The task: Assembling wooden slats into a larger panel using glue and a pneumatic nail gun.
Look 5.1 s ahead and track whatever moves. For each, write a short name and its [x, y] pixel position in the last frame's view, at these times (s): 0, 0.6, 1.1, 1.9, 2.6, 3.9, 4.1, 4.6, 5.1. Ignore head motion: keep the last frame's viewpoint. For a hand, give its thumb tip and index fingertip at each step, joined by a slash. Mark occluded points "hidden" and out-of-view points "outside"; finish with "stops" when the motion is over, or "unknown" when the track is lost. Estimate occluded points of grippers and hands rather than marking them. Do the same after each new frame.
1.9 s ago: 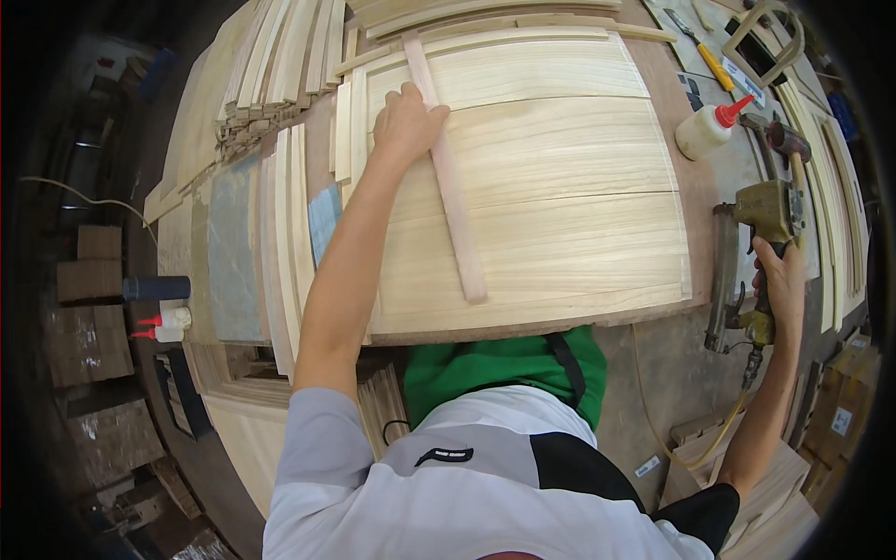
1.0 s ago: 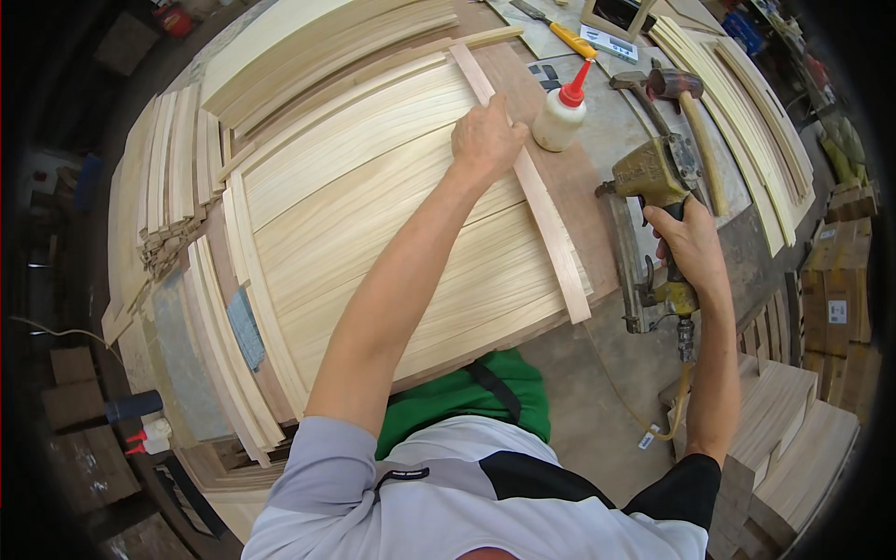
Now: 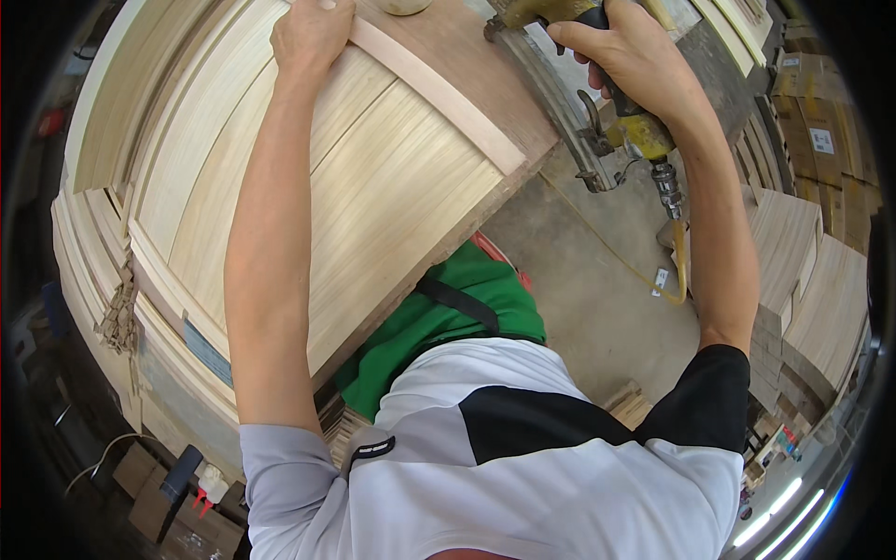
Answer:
pinkish wooden strip: [392, 53] [402, 51] [428, 45] [451, 37] [437, 42] [358, 42] [364, 39] [363, 42] [375, 41]
pneumatic nail gun: [581, 56] [576, 57] [575, 52] outside outside [593, 117] [597, 119] [598, 127] [607, 120]
left hand: outside [344, 4]/outside [368, 12]/outside [366, 11]/outside [362, 13]/[347, 1] [491, 160]/[491, 110] [487, 168]/[502, 121] [498, 169]/[500, 121] [500, 160]/[503, 120]
right hand: [563, 24]/[576, 29] [555, 29]/[576, 36] [566, 45]/[586, 50] outside outside [599, 92]/[592, 87] [603, 83]/[595, 79] [607, 93]/[607, 87] [601, 103]/[606, 96]

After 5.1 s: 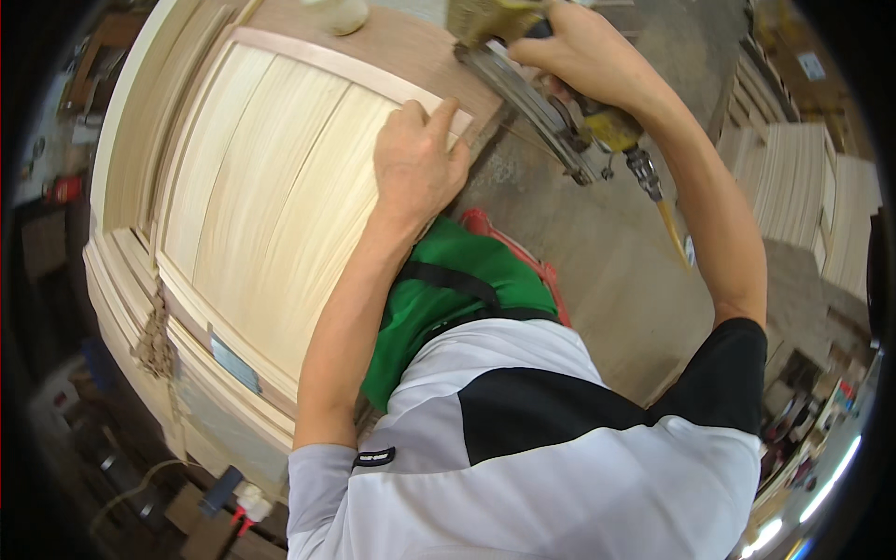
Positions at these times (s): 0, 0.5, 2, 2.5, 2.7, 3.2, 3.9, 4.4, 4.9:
pinkish wooden strip: [343, 64] [367, 60] [382, 44] stops
pneumatic nail gun: [532, 67] [528, 84] [274, 30] [305, 38] [306, 34] [252, 40] [227, 29] [250, 32] [267, 36]
left hand: [457, 136]/[450, 100] [465, 129]/[458, 98] [456, 136]/[439, 109] [288, 142]/[280, 133] stops
right hand: [515, 51]/[528, 47] [550, 85]/[577, 85] [351, 7]/outside [369, 22]/[397, 16] [368, 20]/[398, 12] [301, 17]/[330, 7] [223, 9]/[236, 2] [260, 6]/[279, 0] [291, 12]/[322, 4]

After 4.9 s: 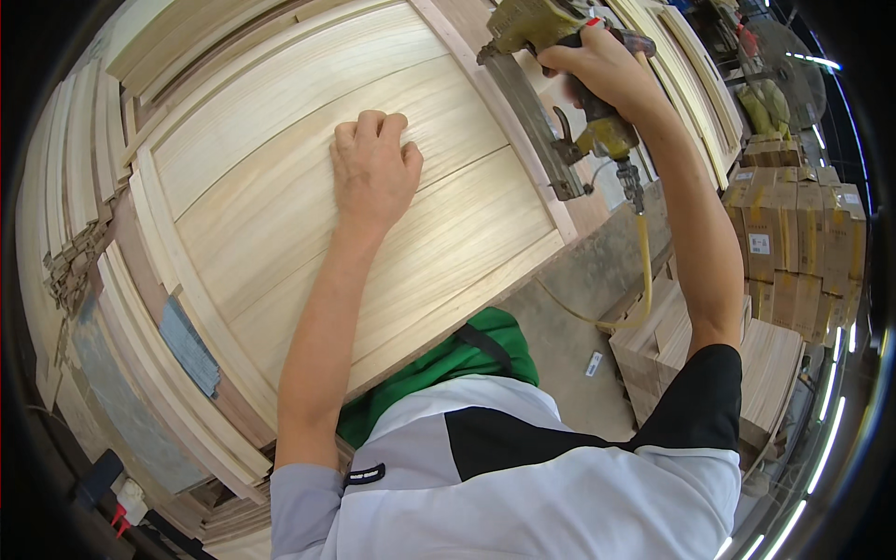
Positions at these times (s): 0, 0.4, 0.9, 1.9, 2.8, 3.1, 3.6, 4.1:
pinkish wooden strip: [501, 105] [501, 105] [501, 105] [501, 105] [508, 100] [505, 91] [524, 72] [544, 15]
pneumatic nail gun: [557, 78] [586, 119] [618, 181] [631, 131] [619, 121] stops
framed wooden panel: [343, 193] [343, 193] [343, 193] [343, 193] [345, 180] [346, 177] [338, 166] [264, 176]
left hand: [407, 145]/[404, 124] [405, 143]/[403, 122] [402, 140]/[399, 117] [396, 338]/[382, 295] [404, 356]/[394, 333] [354, 364]/[322, 336] [231, 354]/[204, 340] [232, 465]/[216, 446]
right hand: [546, 59]/[557, 72] [577, 104]/[585, 110] [608, 172]/[615, 175] [637, 107]/[632, 116] [568, 178]/[563, 161] [550, 175]/[542, 174] [558, 185]/[557, 187] [562, 167]/[552, 164]

